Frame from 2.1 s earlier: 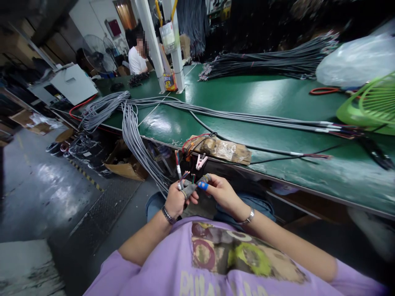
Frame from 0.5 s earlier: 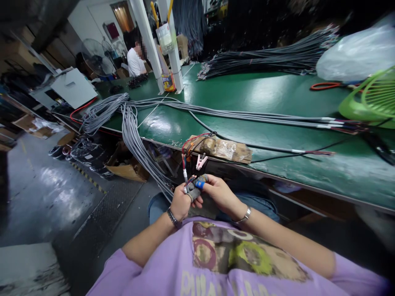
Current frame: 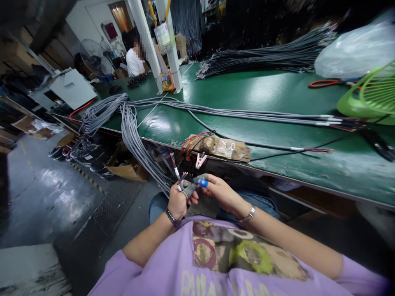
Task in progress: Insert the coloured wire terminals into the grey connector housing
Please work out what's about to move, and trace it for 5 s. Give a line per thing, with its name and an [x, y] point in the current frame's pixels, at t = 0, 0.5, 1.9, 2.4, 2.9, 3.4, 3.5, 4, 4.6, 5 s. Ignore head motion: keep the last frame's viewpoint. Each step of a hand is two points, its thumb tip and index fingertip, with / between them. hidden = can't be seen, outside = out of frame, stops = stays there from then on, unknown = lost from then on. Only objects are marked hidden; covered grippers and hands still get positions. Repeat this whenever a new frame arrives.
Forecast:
bundle of grey cables with coloured wire ends: [188, 188] [188, 189] [186, 187] [189, 179] [191, 177] [191, 181] [192, 184] [191, 179] stops
left hand: [196, 184]/[193, 191] [196, 184]/[193, 190] [193, 182]/[191, 190] [197, 177]/[192, 181] [198, 176]/[194, 179] [199, 179]/[194, 183] [200, 180]/[195, 185] [198, 175]/[194, 181] [198, 177]/[194, 183] [197, 176]/[194, 184]
right hand: [198, 181]/[199, 183] [197, 183]/[201, 186] [198, 180]/[201, 185] [207, 156]/[201, 163] [204, 154]/[198, 163] [208, 153]/[198, 162] [206, 154]/[198, 162] [204, 153]/[197, 161] [207, 151]/[199, 161] [203, 156]/[197, 160]

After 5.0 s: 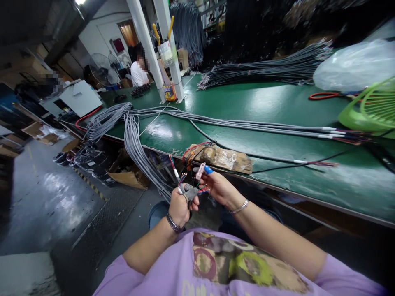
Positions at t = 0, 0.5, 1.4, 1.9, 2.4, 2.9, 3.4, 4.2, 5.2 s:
bundle of grey cables with coloured wire ends: [190, 192] [191, 190] [189, 193] [188, 189] [191, 190] [185, 189] [186, 187] [192, 195] [195, 202]
left hand: [198, 188]/[194, 196] [199, 186]/[195, 192] [196, 188]/[193, 196] [194, 184]/[192, 191] [197, 187]/[195, 192] [192, 183]/[190, 191] [193, 181]/[191, 188] [198, 190]/[195, 196] [204, 198]/[200, 203]
right hand: [204, 167]/[198, 171] [207, 165]/[200, 173] [203, 166]/[200, 172] [205, 165]/[199, 173] [205, 162]/[199, 169] [204, 166]/[200, 171] [205, 163]/[199, 170] [200, 186]/[202, 189] [197, 193]/[199, 195]

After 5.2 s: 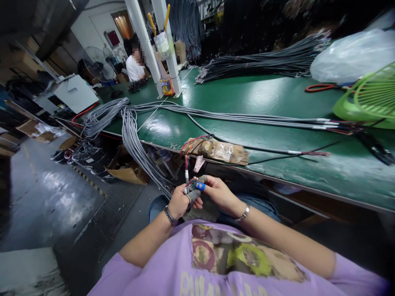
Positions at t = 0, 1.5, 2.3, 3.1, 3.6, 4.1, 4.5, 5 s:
bundle of grey cables with coloured wire ends: [193, 193] [189, 183] [189, 186] [189, 180] [190, 182] [189, 186] [191, 188] [188, 182]
left hand: [202, 189]/[199, 194] [194, 178]/[194, 184] [195, 180]/[194, 186] [194, 175]/[193, 180] [195, 176]/[193, 182] [195, 181]/[193, 189] [197, 183]/[195, 189] [192, 176]/[191, 182]
right hand: [195, 184]/[197, 187] [203, 159]/[197, 167] [204, 157]/[197, 166] [202, 156]/[199, 165] [203, 156]/[198, 164] [199, 174]/[198, 178] [197, 179]/[199, 181] [201, 160]/[197, 169]

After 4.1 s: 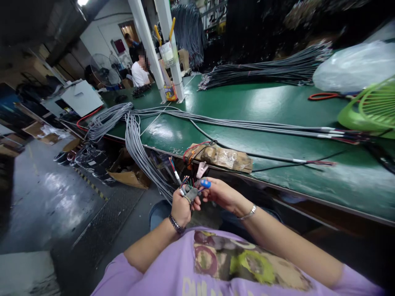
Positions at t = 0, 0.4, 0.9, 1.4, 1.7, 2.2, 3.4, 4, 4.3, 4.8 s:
left hand: [197, 188]/[196, 196] [199, 190]/[197, 196] [194, 183]/[194, 189] [198, 182]/[197, 188] [196, 185]/[194, 191] [204, 196]/[201, 201] [195, 189]/[193, 195] [195, 189]/[193, 196] [192, 188]/[192, 195] [198, 183]/[198, 188]
right hand: [201, 181]/[200, 185] [199, 186]/[202, 188] [203, 167]/[199, 175] [207, 162]/[200, 171] [207, 176]/[201, 183] [196, 191]/[198, 192] [197, 189]/[202, 193] [195, 187]/[198, 190] [206, 174]/[204, 182] [204, 167]/[201, 175]

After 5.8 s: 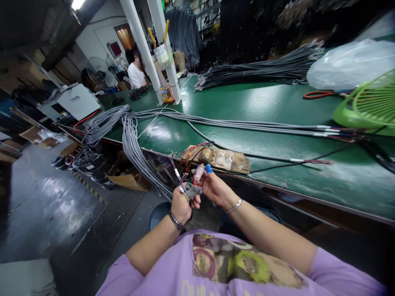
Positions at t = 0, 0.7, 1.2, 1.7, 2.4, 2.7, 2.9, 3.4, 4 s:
bundle of grey cables with coloured wire ends: [192, 191] [189, 190] [189, 190] [189, 193] [187, 191] [188, 191] [189, 190] [188, 192] [196, 203]
left hand: [197, 186]/[197, 192] [195, 184]/[194, 190] [195, 185]/[194, 192] [194, 187]/[194, 193] [192, 184]/[194, 191] [193, 184]/[194, 191] [193, 185]/[193, 192] [192, 186]/[193, 192] [207, 200]/[203, 205]
right hand: [206, 164]/[198, 173] [203, 166]/[195, 173] [200, 168]/[198, 172] [204, 165]/[197, 173] [201, 170]/[200, 176] [204, 168]/[200, 177] [203, 166]/[196, 174] [205, 167]/[198, 178] [195, 195]/[197, 196]

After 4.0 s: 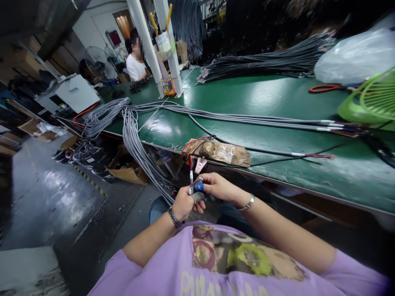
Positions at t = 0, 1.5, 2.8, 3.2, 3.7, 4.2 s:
bundle of grey cables with coloured wire ends: [196, 195] [186, 189] [191, 187] [186, 181] [190, 181] [184, 187]
left hand: [206, 192]/[203, 197] [191, 182]/[194, 189] [196, 181]/[196, 188] [191, 174]/[192, 180] [195, 175]/[194, 181] [190, 179]/[193, 186]
right hand: [195, 187]/[197, 188] [203, 173]/[203, 181] [207, 159]/[199, 169] [203, 160]/[198, 166] [203, 158]/[200, 165] [210, 165]/[207, 172]

